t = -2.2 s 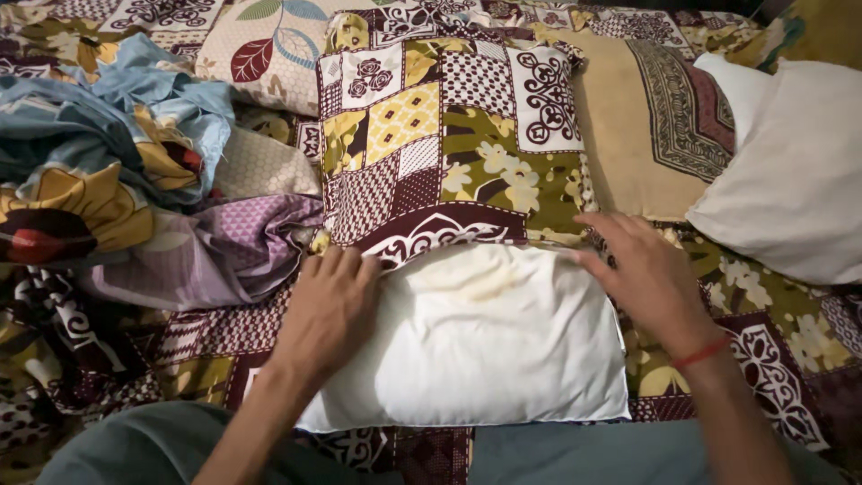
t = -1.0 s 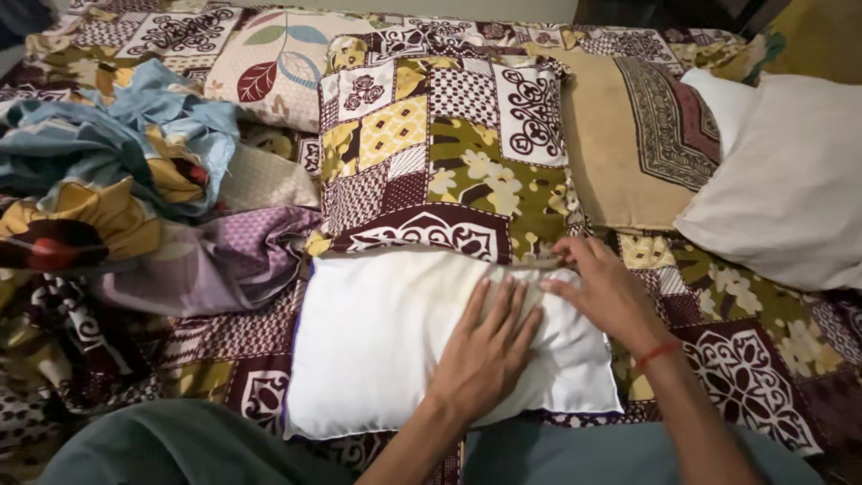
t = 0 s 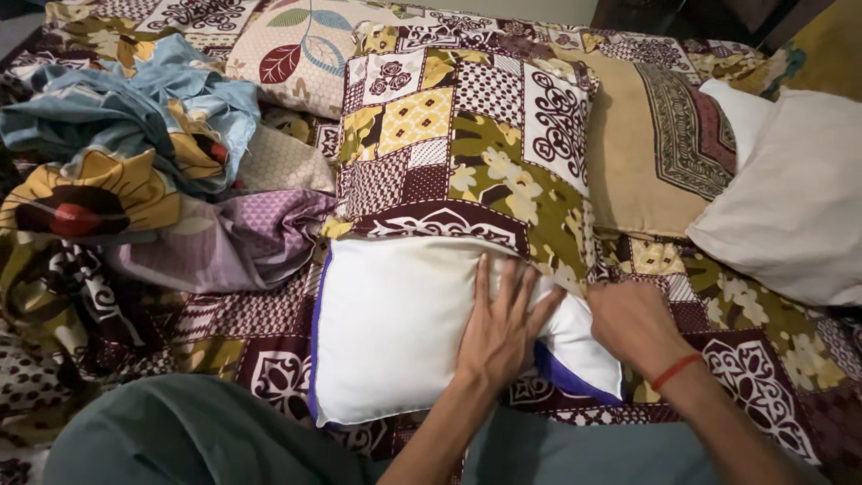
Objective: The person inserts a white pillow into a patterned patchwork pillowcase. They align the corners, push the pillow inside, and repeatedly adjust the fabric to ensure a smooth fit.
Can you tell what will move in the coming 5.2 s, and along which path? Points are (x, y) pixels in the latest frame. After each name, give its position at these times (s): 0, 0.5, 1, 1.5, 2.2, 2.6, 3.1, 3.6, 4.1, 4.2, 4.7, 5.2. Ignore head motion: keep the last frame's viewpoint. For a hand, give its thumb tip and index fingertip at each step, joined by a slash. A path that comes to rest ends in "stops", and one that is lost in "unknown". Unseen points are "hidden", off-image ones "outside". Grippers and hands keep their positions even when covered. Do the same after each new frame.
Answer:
white pillow with purple trim: (438, 321) (432, 309) (481, 318) (475, 325) (441, 345) (451, 336) (465, 333) (473, 339) (469, 338) (472, 342) (474, 335) (480, 339)
left hand: (530, 329)/(559, 285) (500, 398)/(528, 338) (387, 293)/(336, 243) (393, 305)/(375, 273) (400, 293)/(360, 277) (488, 433)/(526, 335) (500, 388)/(510, 279) (483, 391)/(485, 295) (406, 301)/(388, 254) (376, 263)/(347, 220) (334, 240)/(338, 242) (332, 235)/(339, 246)
right hand: (600, 305)/(601, 307) (563, 291)/(574, 292) (353, 248)/(360, 209) (346, 264)/(344, 249) (412, 282)/(417, 235) (535, 247)/(535, 237) (528, 245)/(522, 250) (502, 302)/(510, 289) (582, 280)/(598, 264) (582, 281)/(600, 264) (385, 404)/(378, 336) (401, 438)/(367, 361)

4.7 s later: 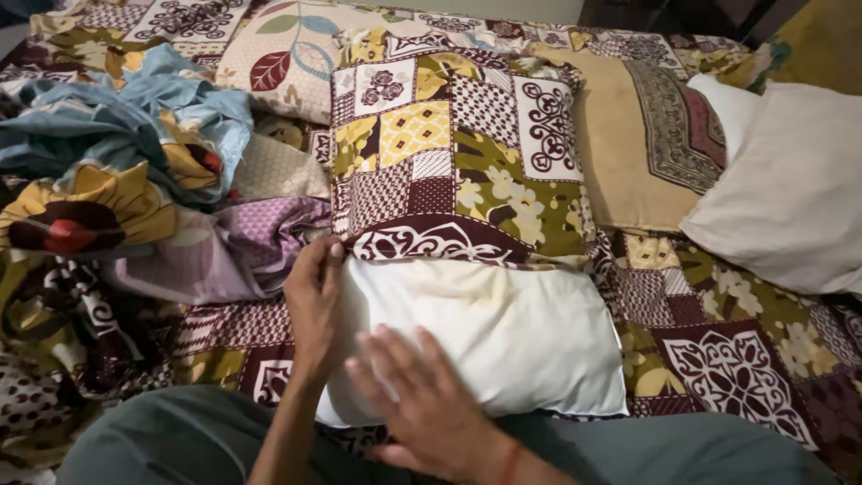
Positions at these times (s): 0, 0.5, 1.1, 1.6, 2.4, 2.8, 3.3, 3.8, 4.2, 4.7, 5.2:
white pillow with purple trim: (478, 337) (484, 340) (504, 343) (496, 338) (491, 358) (492, 362) (481, 377) (452, 350) (459, 351) (453, 350) (469, 366)
maroon and olive patchwork pillowcase: (458, 155) (457, 156) (457, 167) (449, 164) (454, 162) (449, 163) (454, 172) (453, 163) (462, 166) (463, 169) (450, 164)
left hand: (335, 248)/(339, 249) (332, 242)/(340, 253) (411, 281)/(389, 296) (321, 278)/(316, 278) (389, 277)/(386, 241) (503, 249)/(504, 243) (529, 297)/(522, 297) (631, 222)/(619, 216) (646, 286)/(638, 284) (573, 275)/(589, 240) (365, 262)/(354, 260)
right hand: (393, 409)/(384, 341) (410, 443)/(374, 368) (412, 378)/(381, 314) (443, 419)/(399, 378) (590, 278)/(581, 278) (567, 282)/(553, 277) (568, 280)/(560, 269) (567, 286)/(571, 264) (564, 295)/(559, 275) (583, 282)/(571, 265) (510, 292)/(546, 255)

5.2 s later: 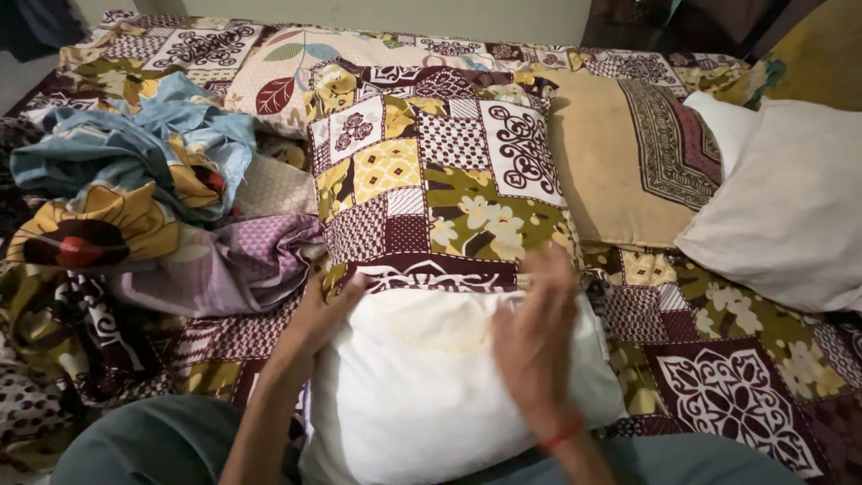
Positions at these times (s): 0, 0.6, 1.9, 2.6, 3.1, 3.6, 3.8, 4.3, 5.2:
white pillow with purple trim: (451, 377) (454, 364) (478, 363) (438, 381) (447, 388) (459, 381) (462, 391) (467, 405) (442, 378)
left hand: (354, 275)/(346, 273) (319, 267)/(340, 272) (329, 345)/(332, 326) (375, 300)/(382, 277) (382, 331)/(389, 313) (486, 262)/(480, 245) (513, 277)/(513, 268) (516, 311)/(515, 306) (579, 312)/(574, 308)
right hand: (490, 306)/(524, 269) (346, 469)/(317, 371) (359, 394)/(388, 317) (423, 376)/(414, 315) (426, 361)/(440, 317) (503, 336)/(520, 323) (468, 362)/(488, 305) (482, 365)/(482, 324) (482, 361)/(479, 320)

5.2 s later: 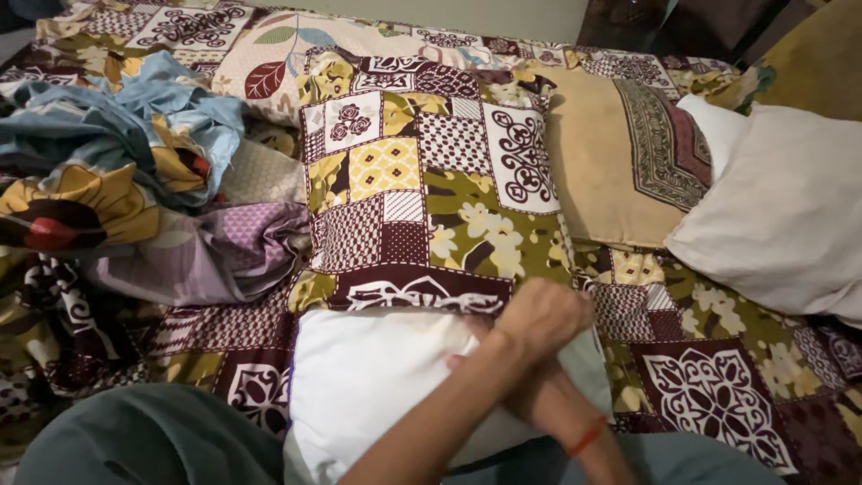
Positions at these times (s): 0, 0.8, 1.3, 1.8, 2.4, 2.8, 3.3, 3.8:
white pillow with purple trim: (431, 377) (443, 377) (447, 393) (447, 391) (455, 393) (458, 395) (461, 396) (448, 290)
maroon and olive patchwork pillowcase: (434, 186) (428, 179) (428, 187) (420, 193) (430, 195) (432, 198) (442, 197) (405, 40)
left hand: (570, 311)/(566, 307) (367, 286)/(363, 280) (390, 314)/(382, 319) (349, 319)/(323, 313) (300, 321)/(299, 341) (300, 349)/(297, 356) (359, 287)/(364, 295) (590, 44)/(552, 4)
right hand: (472, 360)/(469, 319) (516, 296)/(516, 286) (491, 302)/(509, 322) (578, 299)/(577, 266) (595, 302)/(591, 294) (586, 318)/(587, 319) (563, 258)/(590, 243) (473, 350)/(483, 299)

